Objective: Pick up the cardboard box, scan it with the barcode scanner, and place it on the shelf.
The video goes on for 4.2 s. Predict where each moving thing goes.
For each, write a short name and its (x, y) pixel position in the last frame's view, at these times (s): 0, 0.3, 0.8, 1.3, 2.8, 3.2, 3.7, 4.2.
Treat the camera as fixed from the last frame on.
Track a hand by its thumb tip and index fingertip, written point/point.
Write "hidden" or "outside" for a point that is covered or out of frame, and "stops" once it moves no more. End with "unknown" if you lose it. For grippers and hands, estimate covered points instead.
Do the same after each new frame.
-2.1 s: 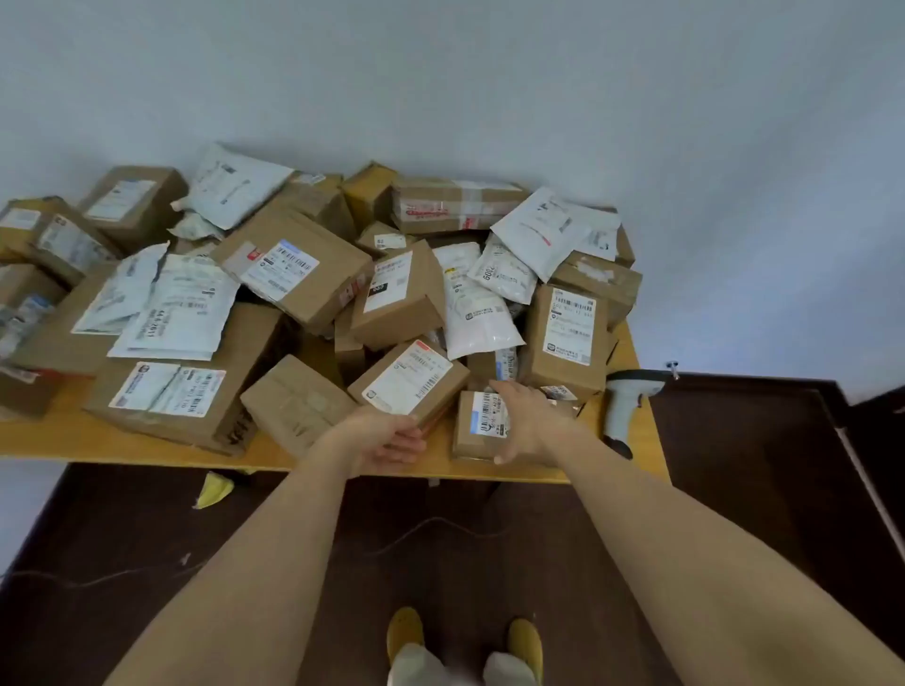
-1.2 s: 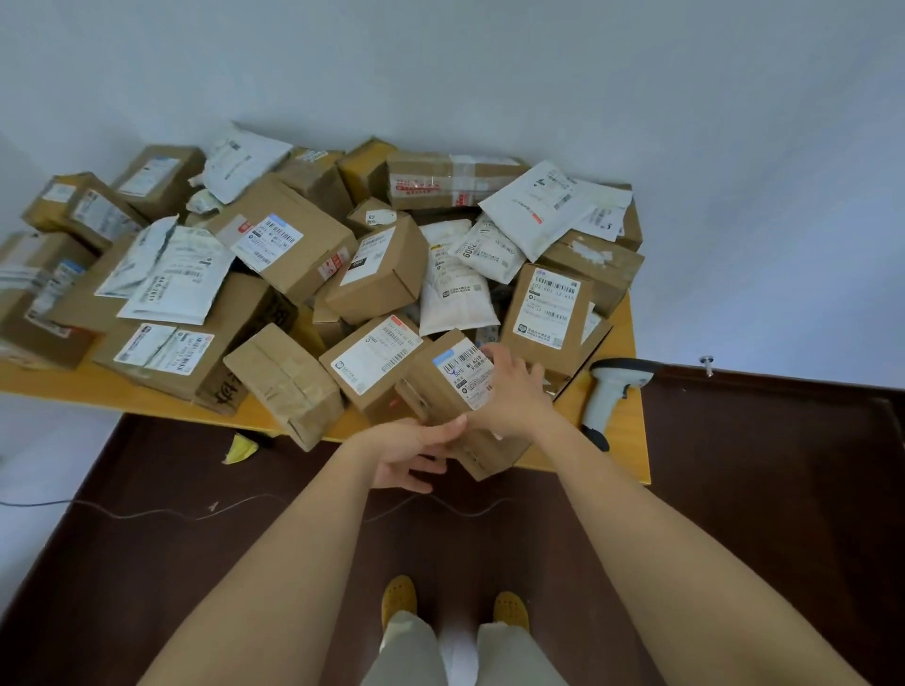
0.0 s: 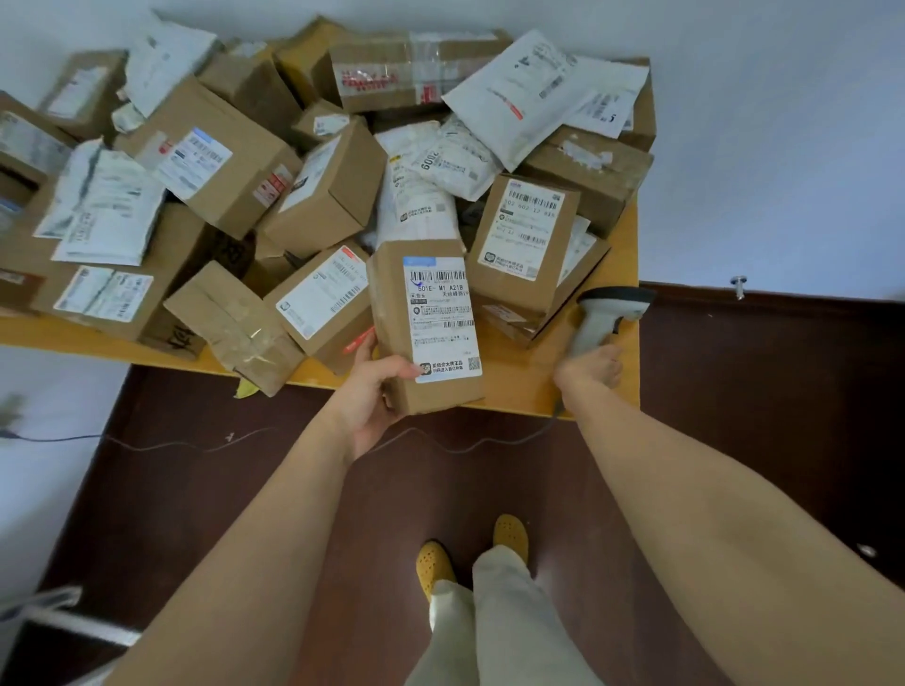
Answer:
small cardboard box with blue-marked label: (426, 325) (397, 329) (238, 274) outside outside outside hidden hidden
gray corded barcode scanner: (600, 322) (595, 342) (563, 220) (198, 51) (57, 187) outside hidden hidden
left hand: (422, 376)/(400, 327) (405, 371)/(383, 320) (309, 315)/(277, 267) (119, 264)/(124, 240) (142, 364)/(152, 318) outside outside unknown
right hand: (574, 360)/(606, 350) (547, 361)/(565, 370) (517, 245)/(570, 231) (100, 97)/(149, 104) outside/(11, 284) outside unknown

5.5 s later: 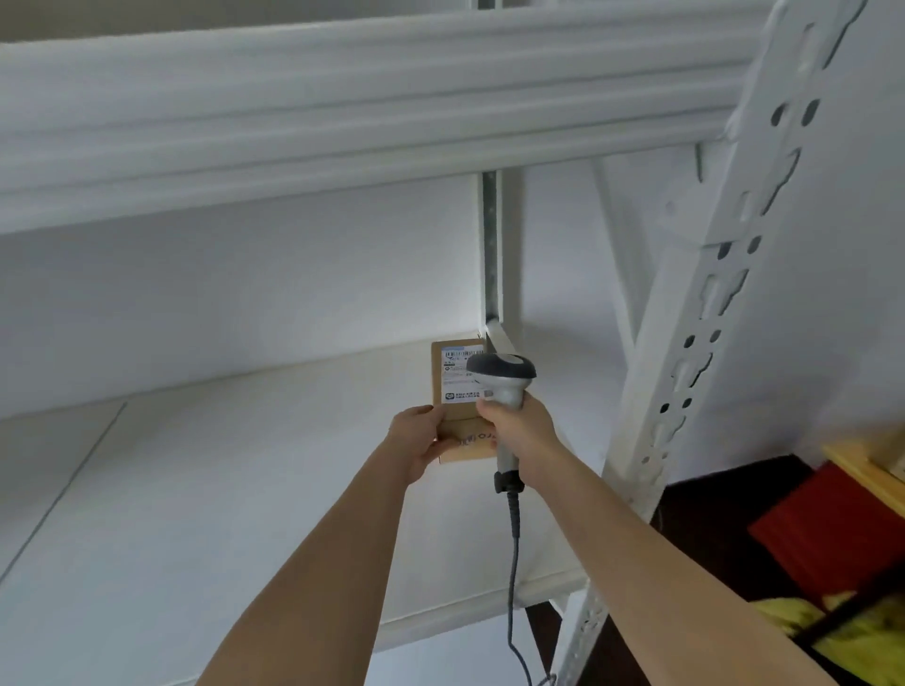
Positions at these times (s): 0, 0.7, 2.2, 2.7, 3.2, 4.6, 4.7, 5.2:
small cardboard box with blue-marked label: (462, 396) (459, 345) (588, 501) hidden hidden hidden hidden hidden
gray corded barcode scanner: (505, 396) (517, 370) outside outside outside outside outside outside
left hand: (446, 415)/(450, 412) (455, 373)/(457, 372) outside outside outside outside outside outside
right hand: (479, 401)/(484, 399) (495, 375)/(501, 374) outside outside outside outside outside outside

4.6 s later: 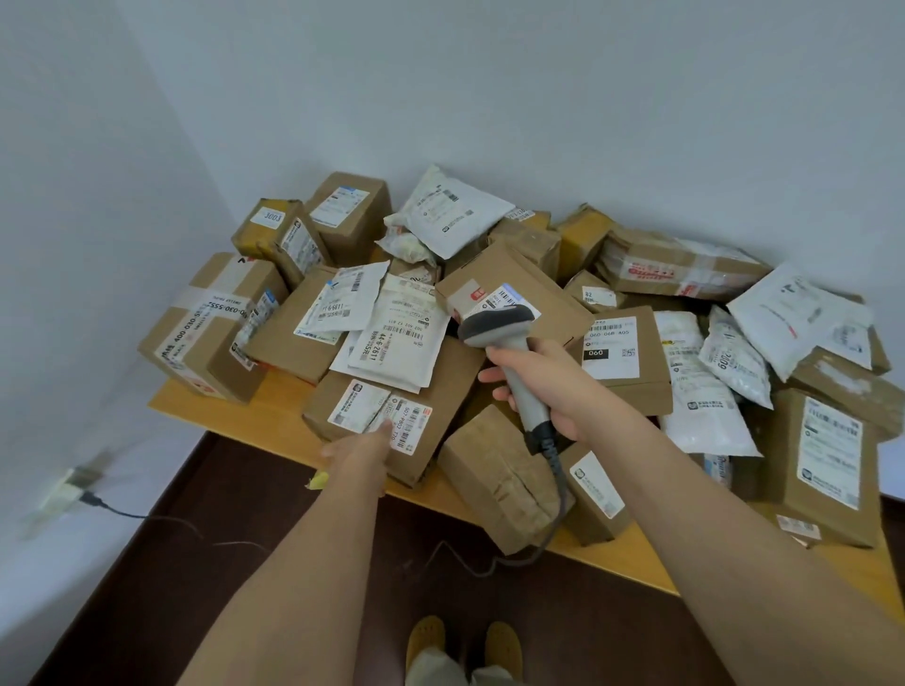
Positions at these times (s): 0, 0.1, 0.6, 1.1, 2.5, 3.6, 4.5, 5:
gray corded barcode scanner: (511, 354) (492, 362) (419, 373) (425, 369) (450, 400) (498, 386) (492, 418) (531, 412)
large cardboard box with black Chinese print: (396, 403) (391, 407) (355, 446) (343, 452) (369, 426) (375, 418) (366, 450) (376, 451)
left hand: (394, 421)/(347, 450) (394, 426)/(375, 437) (324, 489)/(322, 480) (300, 492)/(299, 488) (385, 498)/(363, 486) (385, 474)/(359, 475) (377, 498)/(362, 501) (441, 494)/(427, 494)
right hand: (487, 348)/(492, 348) (468, 360)/(473, 360) (390, 370)/(399, 372) (397, 361)/(410, 367) (423, 392)/(434, 405) (471, 376)/(464, 382) (463, 415)/(458, 418) (502, 406)/(497, 410)

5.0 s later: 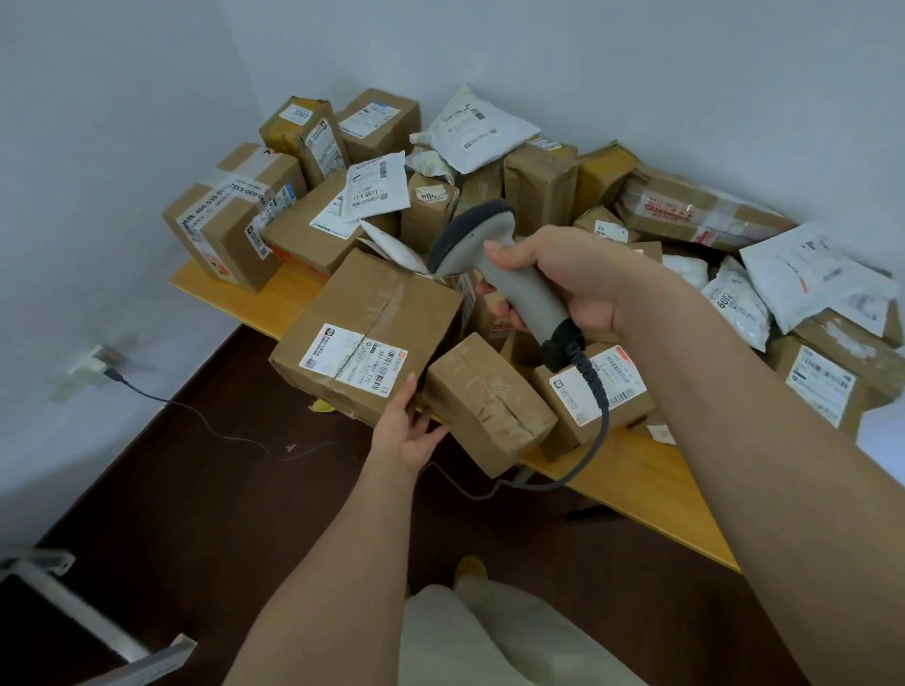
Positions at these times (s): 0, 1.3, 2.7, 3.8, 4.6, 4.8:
gray corded barcode scanner: (506, 269) (476, 297) (429, 311) (173, 462) hidden hidden
large cardboard box with black Chinese print: (368, 335) (373, 337) (331, 358) (91, 426) outside outside
left hand: (422, 379)/(410, 386) (416, 389)/(386, 396) (275, 448)/(278, 421) outside unknown
right hand: (477, 252)/(476, 269) (455, 281)/(454, 299) (394, 326)/(397, 327) (111, 545)/(142, 488) unknown

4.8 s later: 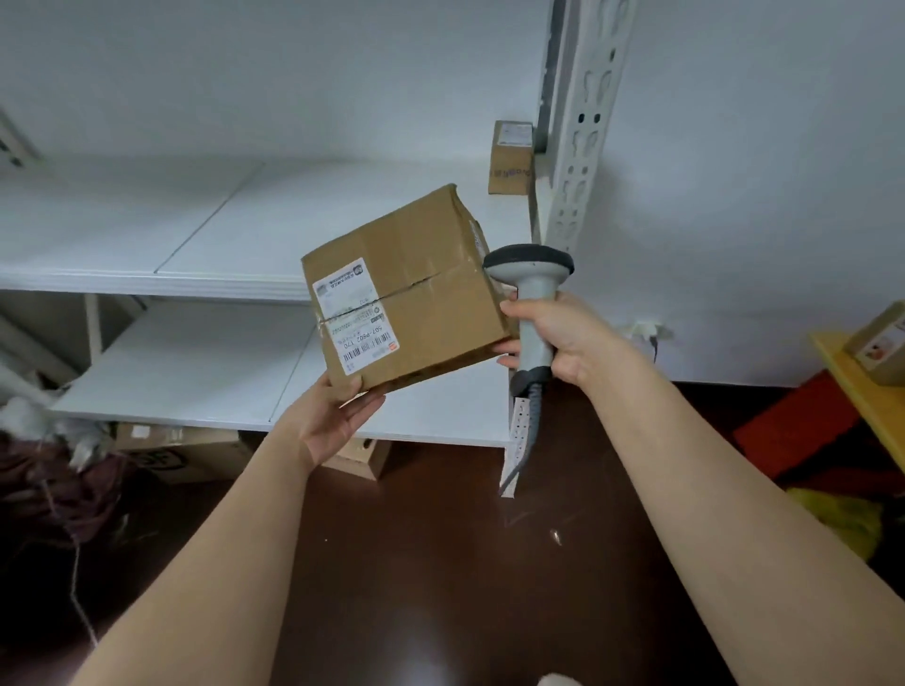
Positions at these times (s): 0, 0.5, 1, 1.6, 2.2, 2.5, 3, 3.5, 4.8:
gray corded barcode scanner: (534, 300) (473, 191) (486, 158) (478, 134) (443, 121) (415, 99) (456, 147) (751, 268) outside
large cardboard box with black Chinese print: (410, 294) (408, 243) (447, 218) (470, 191) (460, 181) (460, 181) (460, 181) (460, 181) hidden
left hand: (366, 385)/(366, 359) (347, 236)/(349, 229) (379, 175)/(377, 179) (403, 148)/(403, 160) (402, 177)/(383, 175) (391, 209)/(391, 206) (442, 244)/(452, 240) (656, 377)/(675, 391) outside
right hand: (495, 311)/(502, 304) (444, 198)/(458, 201) (460, 165)/(474, 164) (459, 127)/(469, 138) (432, 107)/(440, 122) (407, 84)/(409, 100) (454, 131)/(452, 152) (722, 267)/(707, 271) outside

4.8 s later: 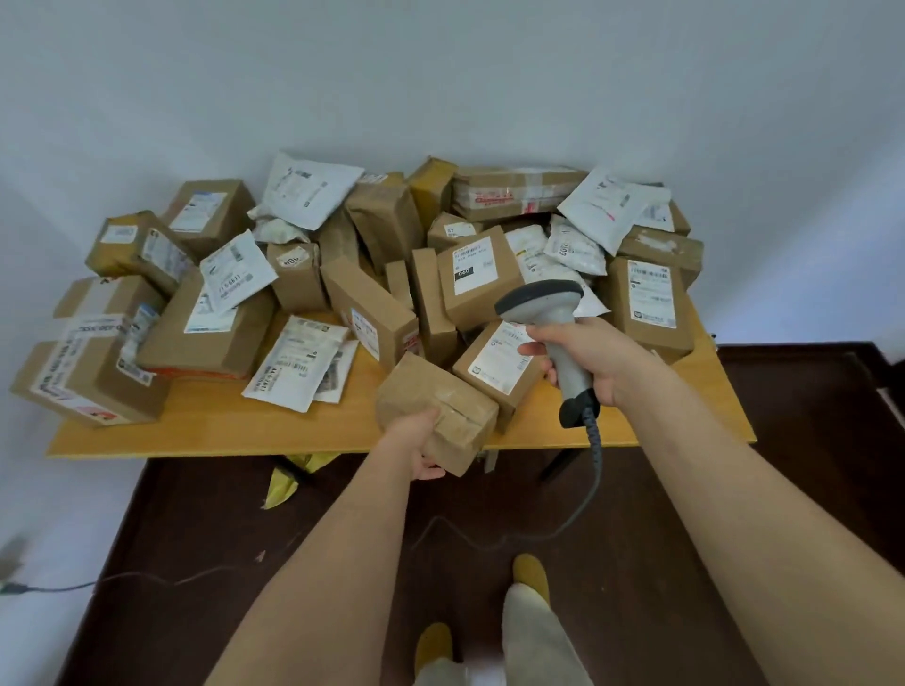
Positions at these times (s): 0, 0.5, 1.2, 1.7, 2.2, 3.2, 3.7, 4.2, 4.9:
gray corded barcode scanner: (554, 332) (488, 303) (408, 326) (385, 320) (366, 312) (367, 283) (371, 282) (117, 529) hidden
small worn taped cardboard box: (437, 412) (444, 388) (357, 391) (356, 385) (327, 368) (327, 369) (307, 359) outside hidden
left hand: (444, 410)/(423, 425) (432, 407)/(407, 422) (311, 422)/(339, 432) (370, 428)/(350, 423) (347, 412)/(330, 427) (343, 408)/(333, 423) (323, 408)/(317, 412) outside/(103, 682) unknown
right hand: (524, 332)/(526, 336) (466, 309)/(466, 309) (385, 333)/(390, 336) (360, 326)/(367, 328) (342, 308)/(351, 319) (342, 273)/(353, 298) (341, 298)/(348, 298) (83, 597)/(77, 571) unknown

